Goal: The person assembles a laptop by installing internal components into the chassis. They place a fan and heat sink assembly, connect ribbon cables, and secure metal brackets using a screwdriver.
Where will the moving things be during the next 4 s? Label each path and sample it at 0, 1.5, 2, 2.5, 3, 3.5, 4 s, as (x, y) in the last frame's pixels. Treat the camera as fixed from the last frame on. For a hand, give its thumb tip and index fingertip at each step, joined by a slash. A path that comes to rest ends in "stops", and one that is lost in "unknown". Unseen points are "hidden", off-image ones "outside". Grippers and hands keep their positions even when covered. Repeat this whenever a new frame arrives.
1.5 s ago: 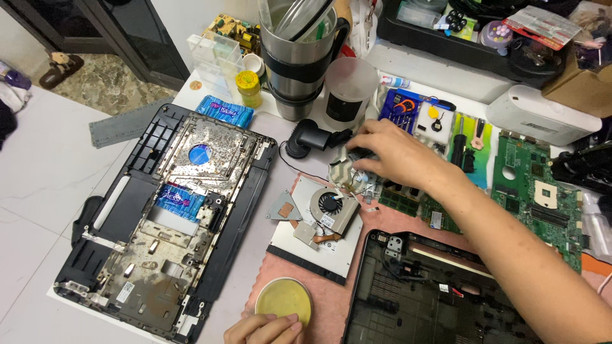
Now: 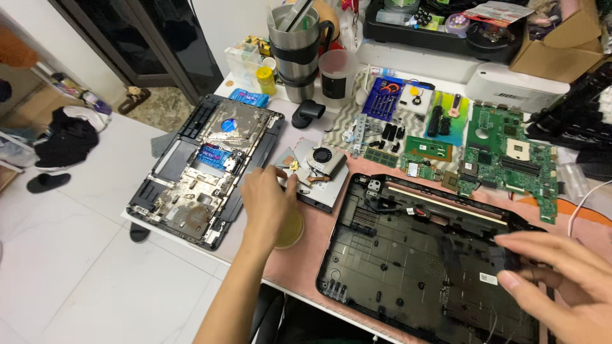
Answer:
small black wired laptop speaker: (457, 239) (439, 266) (438, 258) (438, 265) (443, 246) (446, 269) (431, 263)
small black wired laptop speaker: (507, 260) (477, 282) (480, 292) (489, 284) (493, 283) hidden hidden
left hand: (294, 177)/(282, 177) (339, 130)/(334, 143) (373, 153)/(368, 157) (440, 295)/(437, 237) (452, 270)/(445, 221) (435, 266)/(444, 216) (419, 264)/(425, 244)
right hand: (506, 274)/(500, 239) (482, 298)/(471, 261) (485, 305)/(474, 271) (491, 303)/(482, 267) (490, 303)/(489, 262) (481, 295)/(466, 260) (445, 285)/(438, 261)

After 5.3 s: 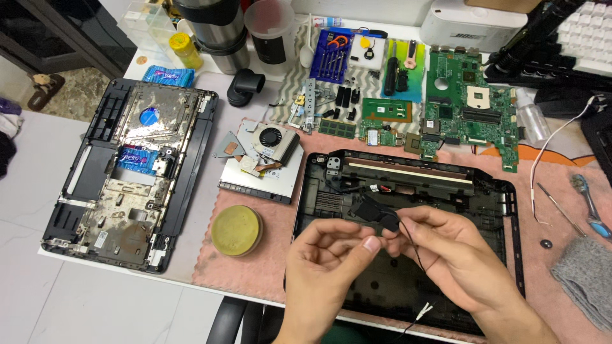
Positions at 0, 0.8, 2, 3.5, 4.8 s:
small black wired laptop speaker: (376, 214) (361, 223) (315, 162) stops
left hand: (375, 245)/(359, 229) (344, 233)/(330, 206) (305, 174)/(309, 125) (309, 176)/(313, 129) (306, 173)/(312, 133)
right hand: (409, 226)/(395, 216) (385, 239)/(381, 221) (330, 165)/(330, 160) (330, 166)/(329, 162) (332, 169)/(325, 165)

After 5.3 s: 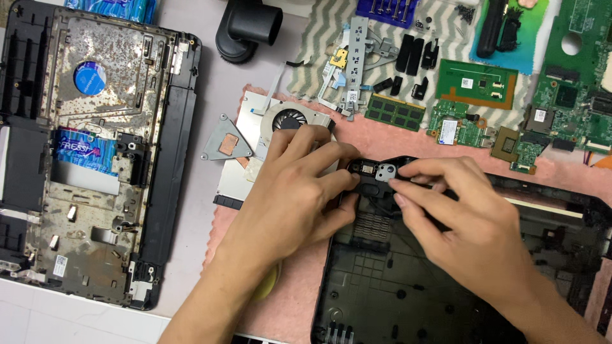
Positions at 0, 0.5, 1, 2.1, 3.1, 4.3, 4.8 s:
small black wired laptop speaker: hidden hidden (558, 319) hidden (519, 336) (545, 312) (541, 307)
black and red power cable with white tag: (431, 220) (431, 220) (431, 220) (414, 209) (445, 220) stops
left hand: (356, 193)/(351, 182) (361, 194)/(356, 180) (359, 196)/(353, 201) (378, 208)/(359, 204) (378, 207)/(369, 204) (461, 335)/(471, 310) (414, 281)/(405, 275)
right hand: (402, 191)/(390, 183) (433, 238)/(428, 221) (422, 262)/(408, 236) (426, 235)/(401, 216) outside/(509, 314) (551, 328)/(553, 300) (595, 301)/(589, 279)

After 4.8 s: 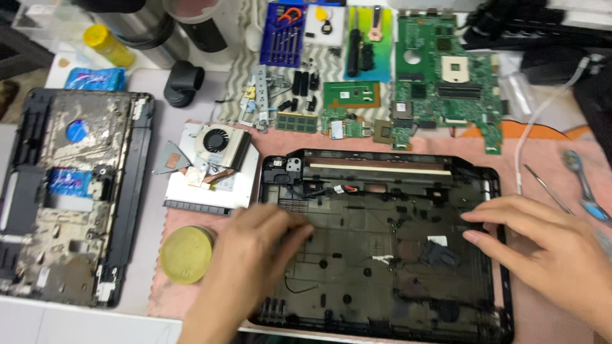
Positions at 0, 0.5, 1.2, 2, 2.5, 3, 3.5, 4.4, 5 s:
small black wired laptop speaker: (279, 177) (285, 177) (280, 178) (289, 180) (297, 179) (295, 177) (282, 177) stops
black and red power cable with white tag: (338, 189) (338, 189) (335, 186) (326, 176) (335, 187) (336, 191) (343, 189) (334, 196) (339, 192)
left hand: (311, 232)/(303, 229) (291, 212)/(285, 163) (282, 193)/(286, 143) (300, 197)/(291, 129) (307, 197)/(294, 126) (307, 198)/(293, 120) (259, 217)/(257, 210) (312, 224)/(316, 195) (313, 224)/(317, 194)
right hand: (474, 237)/(467, 221) (378, 225)/(368, 207) (333, 205)/(324, 194) (320, 184)/(323, 194) (333, 201)/(326, 196) (350, 204)/(325, 194) (354, 210)/(346, 198) (349, 203)/(344, 196) (379, 202)/(370, 195)

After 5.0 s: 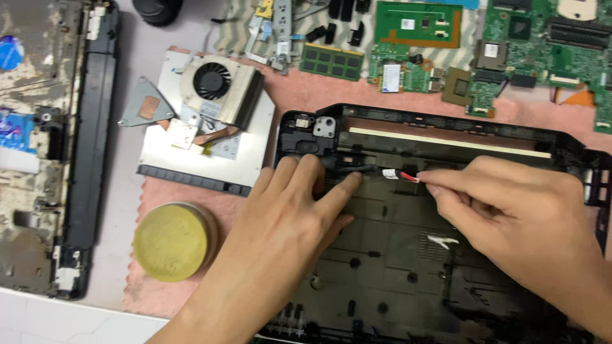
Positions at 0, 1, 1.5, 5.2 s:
left hand: (346, 215)/(355, 173) (389, 226)/(389, 179) (387, 224)/(387, 178) (169, 27)/(176, 28)
right hand: (439, 190)/(426, 178) (445, 202)/(422, 176) (453, 194)/(424, 173) unknown

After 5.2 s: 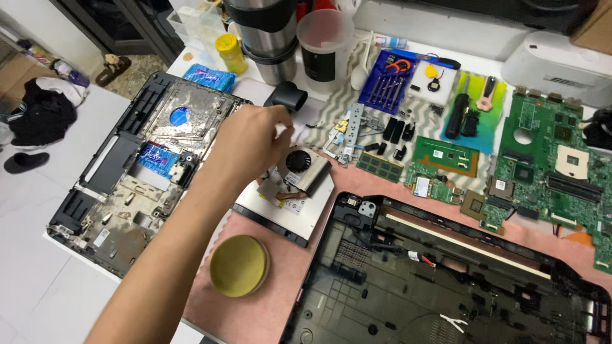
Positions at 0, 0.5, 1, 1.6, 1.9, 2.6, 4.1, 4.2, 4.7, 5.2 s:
silver metal hinge bracket: (373, 125) (373, 125) (372, 123) (385, 126) (400, 111) (611, 322) (575, 293) (576, 293) (572, 293) (586, 296)
left hand: (286, 130)/(288, 131) (367, 131)/(357, 104) (350, 126)/(354, 113) (374, 130)/(371, 125) (386, 120)/(380, 116) (599, 313)/(601, 313) (567, 291)/(583, 268) (564, 292)/(580, 266) (557, 289)/(577, 267) (569, 275)/(583, 257)

